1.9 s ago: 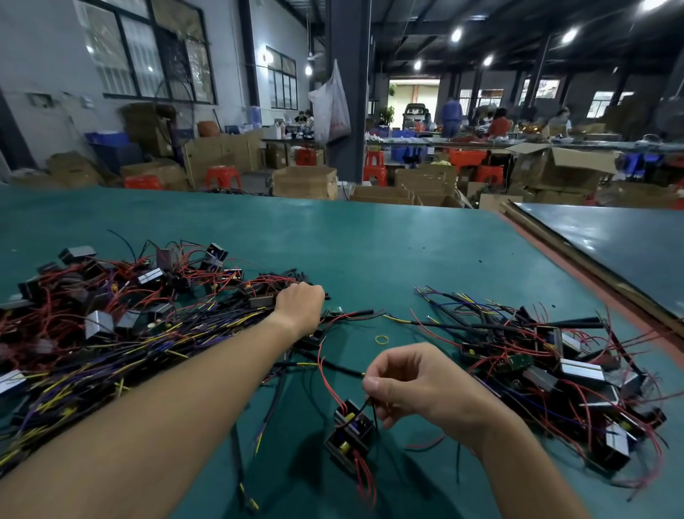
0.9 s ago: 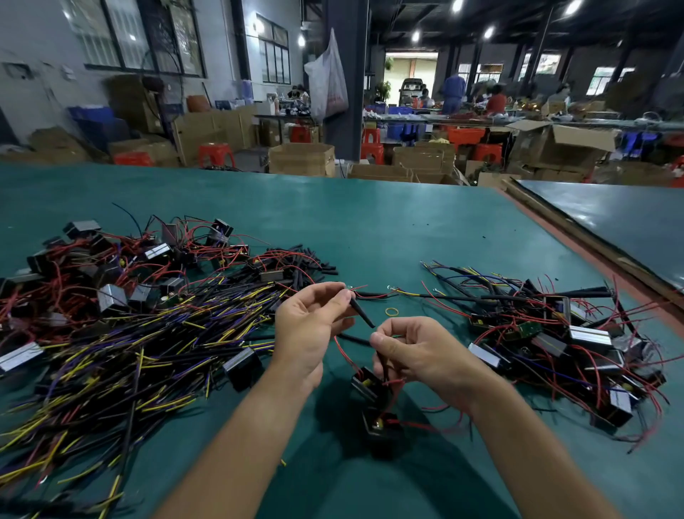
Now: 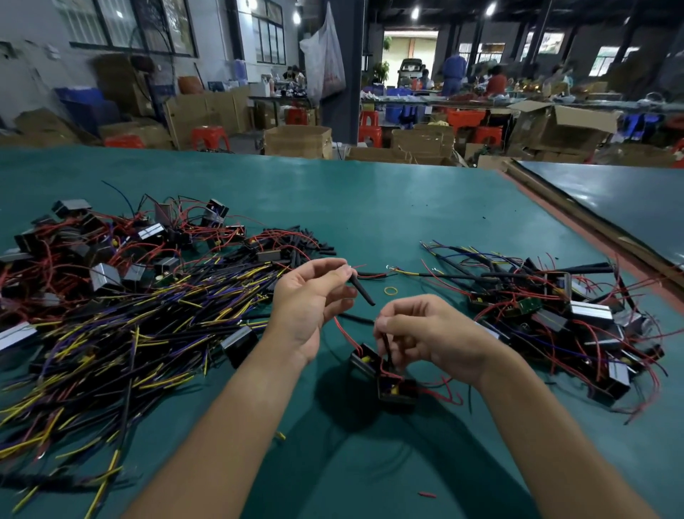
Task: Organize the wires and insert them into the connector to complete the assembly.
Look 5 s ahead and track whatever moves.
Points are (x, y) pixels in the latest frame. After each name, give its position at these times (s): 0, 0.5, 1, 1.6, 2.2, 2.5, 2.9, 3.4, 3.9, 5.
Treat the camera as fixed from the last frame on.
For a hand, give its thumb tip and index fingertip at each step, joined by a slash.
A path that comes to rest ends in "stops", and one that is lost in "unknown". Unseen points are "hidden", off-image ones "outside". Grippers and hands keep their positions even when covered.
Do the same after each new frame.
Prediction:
short black sleeve tube: (361, 290) (370, 299) (367, 295) (366, 295) (363, 296) (360, 294) (368, 298) (374, 299) (374, 302) (373, 306)
left hand: (352, 271)/(347, 263) (362, 278)/(359, 271) (357, 272)/(354, 267) (355, 272)/(352, 267) (352, 273)/(349, 269) (350, 272)/(347, 268) (359, 273)/(356, 269) (362, 276)/(359, 272) (376, 285)/(371, 278) (371, 316)/(384, 303)
right hand: (372, 326)/(379, 337) (374, 324)/(380, 342) (387, 327)/(394, 338) (388, 326)/(390, 343) (379, 312)/(379, 338) (378, 329)/(375, 349) (378, 326)/(381, 346) (381, 321)/(387, 343) (380, 324)/(392, 345) (388, 316)/(387, 330)

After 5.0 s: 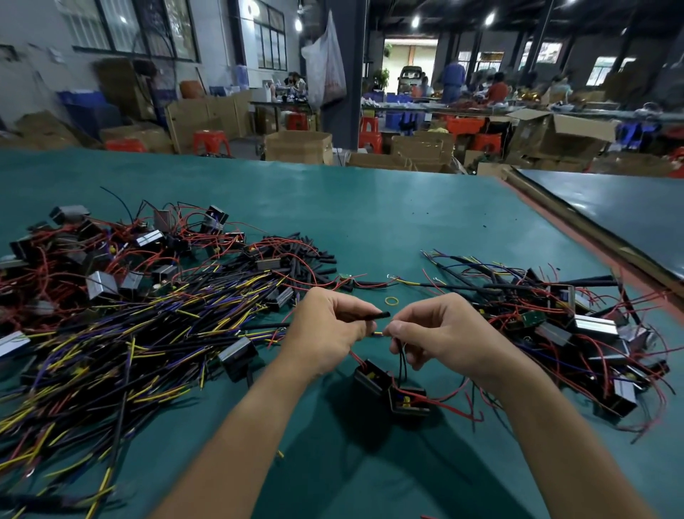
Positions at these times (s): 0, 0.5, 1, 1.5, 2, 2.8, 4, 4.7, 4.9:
short black sleeve tube: (373, 317) (379, 318) (381, 326) (387, 315) (388, 322) (384, 328) (396, 349) (401, 347) (403, 345)
left hand: (372, 327)/(384, 314) (374, 320)/(388, 310) (370, 310)/(388, 305) (380, 320)/(401, 294) (392, 312)/(389, 292) (389, 318)/(387, 305) (402, 355)/(405, 344) (405, 366)/(408, 367) (408, 369)/(407, 366)
right hand: (389, 328)/(387, 343) (385, 336)/(388, 349) (384, 340)/(387, 351) (387, 349)/(389, 344) (394, 369)/(400, 369) (383, 359)/(400, 364) (407, 379)/(397, 369) (395, 342)/(398, 339) (398, 339)/(400, 339)

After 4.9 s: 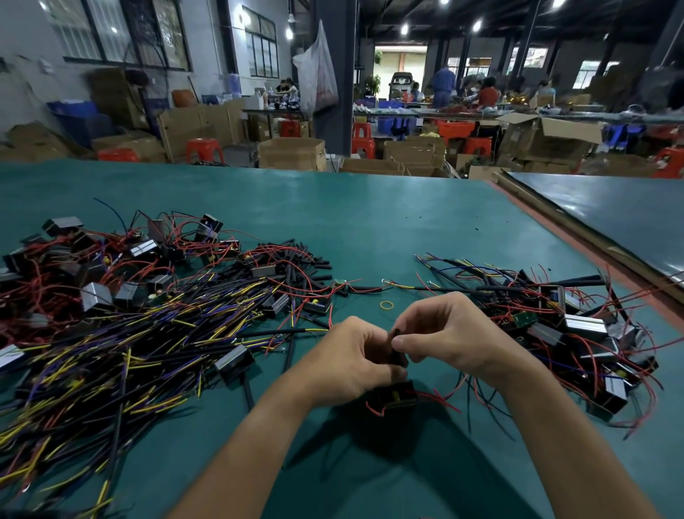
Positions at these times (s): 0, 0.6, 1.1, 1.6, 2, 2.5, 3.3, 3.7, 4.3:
pair of black modules with red and black wires: (392, 395) (394, 395) (391, 391) (391, 389) (395, 389) (391, 385) (396, 373) (386, 382) (382, 387)
short black sleeve tube: (397, 349) (395, 347) (392, 350) (393, 346) (390, 339) (384, 345) (406, 351) (389, 340) (383, 352)
left hand: (402, 373)/(401, 370) (409, 370)/(393, 375) (402, 371)/(395, 365) (404, 371)/(398, 365) (394, 360)/(392, 359) (391, 366)/(393, 359) (422, 397)/(406, 371) (378, 326)/(377, 327) (386, 326)/(386, 332)
right hand: (391, 344)/(393, 343) (391, 325)/(397, 334) (391, 328)/(397, 336) (392, 324)/(397, 332) (402, 302)/(400, 318) (432, 383)/(436, 381) (422, 306)/(417, 309) (426, 302)/(420, 298) (429, 307)/(429, 306)

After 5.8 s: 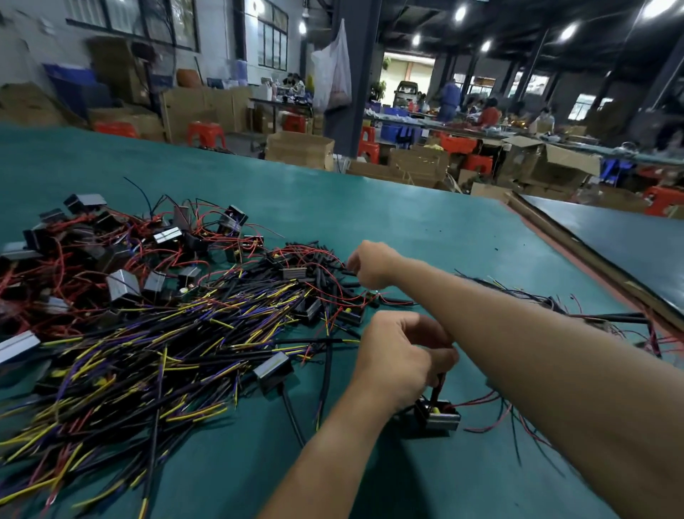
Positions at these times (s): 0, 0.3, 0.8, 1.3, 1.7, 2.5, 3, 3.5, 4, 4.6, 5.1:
short black sleeve tube: (438, 385) (437, 387) (446, 386) (449, 379) (448, 378) (447, 380) (448, 385) (453, 386) (447, 380) (444, 378) (452, 383)
short black sleeve tube: hidden hidden (479, 283) (492, 317) (478, 330) (481, 352) (496, 391) (494, 378) (493, 365) (476, 338) (472, 346)
left hand: (453, 357)/(449, 348) (448, 360)/(444, 347) (453, 376)/(450, 356) (451, 354)/(453, 351) (453, 351)/(447, 341) (449, 359)/(457, 367) (456, 369)/(463, 371) (460, 355)/(470, 376) (455, 356)/(460, 363) (451, 353)/(458, 359) (458, 363)/(455, 351)
right hand: (368, 273)/(354, 279) (363, 283)/(358, 287) (487, 283)/(479, 285) (500, 312)/(501, 312) (483, 314)/(481, 321) (479, 319)/(473, 333) (453, 353)/(455, 361) (458, 359)/(469, 374) (466, 336)/(459, 341) (487, 312)/(482, 326) (480, 318)/(479, 332)

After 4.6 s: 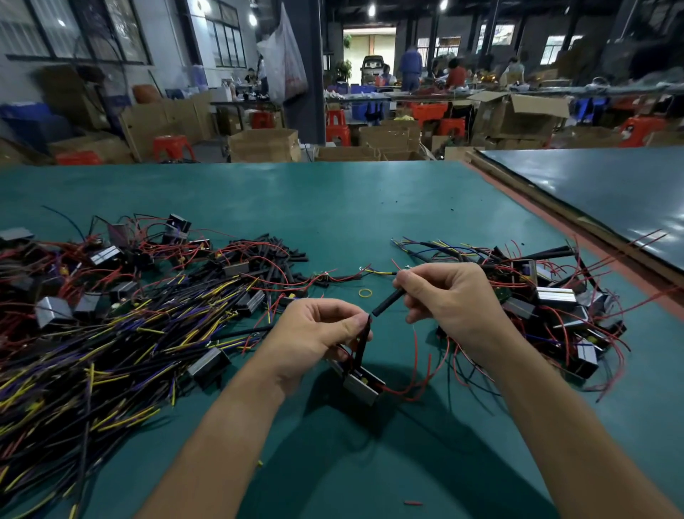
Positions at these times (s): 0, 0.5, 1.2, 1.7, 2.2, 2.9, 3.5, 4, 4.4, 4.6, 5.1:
pair of black modules with red and black wires: (359, 380) (361, 383) (375, 384) (376, 384) (376, 386) (377, 385) (378, 378) (378, 377) (376, 371) (378, 374) (380, 376)
short black sleeve tube: (361, 345) (370, 349) (381, 360) (376, 361) (384, 359) (396, 354) (391, 348) stops
short black sleeve tube: (389, 301) (386, 309) (390, 313) (389, 310) (385, 313) (400, 300) (393, 303) (392, 309) (388, 311) (389, 314) (384, 326)
left hand: (367, 320)/(371, 324) (372, 328)/(370, 317) (383, 342)/(380, 327) (378, 339)/(368, 326) (380, 347)/(368, 353) (390, 347)/(373, 323) (370, 329)/(379, 344) (379, 340)/(371, 325) (380, 337)/(371, 345) (381, 347)/(380, 346) (377, 356)/(371, 332)
right hand: (397, 274)/(393, 289) (390, 281)/(391, 295) (394, 284)/(395, 301) (395, 283)/(397, 300) (386, 286)/(386, 298) (394, 288)/(397, 300) (391, 291)/(391, 302) (389, 298)/(391, 310) (384, 303)/(384, 313) (389, 310)/(380, 310) (379, 327)/(375, 325)

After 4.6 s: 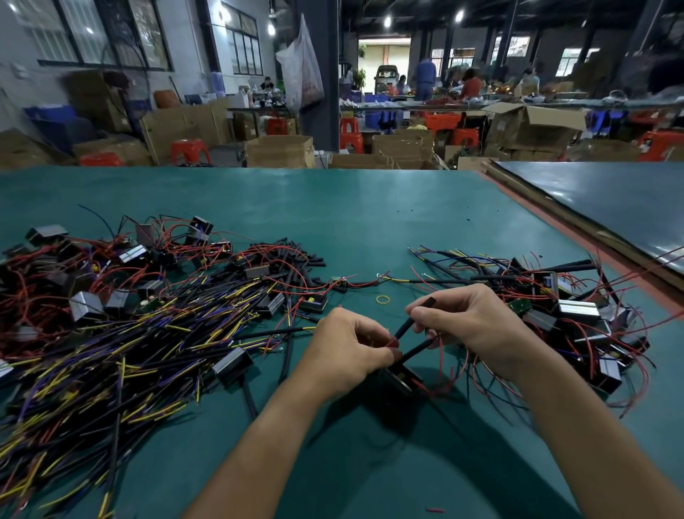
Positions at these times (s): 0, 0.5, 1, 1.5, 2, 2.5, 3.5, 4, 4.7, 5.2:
short black sleeve tube: (416, 350) (413, 352) (410, 347) (412, 341) (412, 344) (411, 346) (412, 347) (402, 351) hidden hidden
short black sleeve tube: (413, 320) (407, 332) (404, 328) (407, 323) (408, 325) (409, 327) (405, 331) (395, 339) (396, 341) (397, 332)
left hand: (402, 352)/(401, 351) (397, 362)/(392, 337) (392, 365)/(397, 345) (393, 346)/(392, 332) (397, 346)/(390, 331) (389, 355)/(392, 343) (393, 357)/(389, 341) (391, 354)/(394, 348) (399, 341)/(392, 348) (399, 345)/(390, 345)
right hand: (413, 316)/(404, 316) (402, 333)/(398, 330) (400, 324)/(398, 327) (409, 313)/(414, 316) (405, 317)/(417, 323) (405, 316)/(419, 324) (398, 321)/(413, 327) (387, 331)/(402, 336) (395, 334)/(402, 336) (407, 323)/(409, 328)

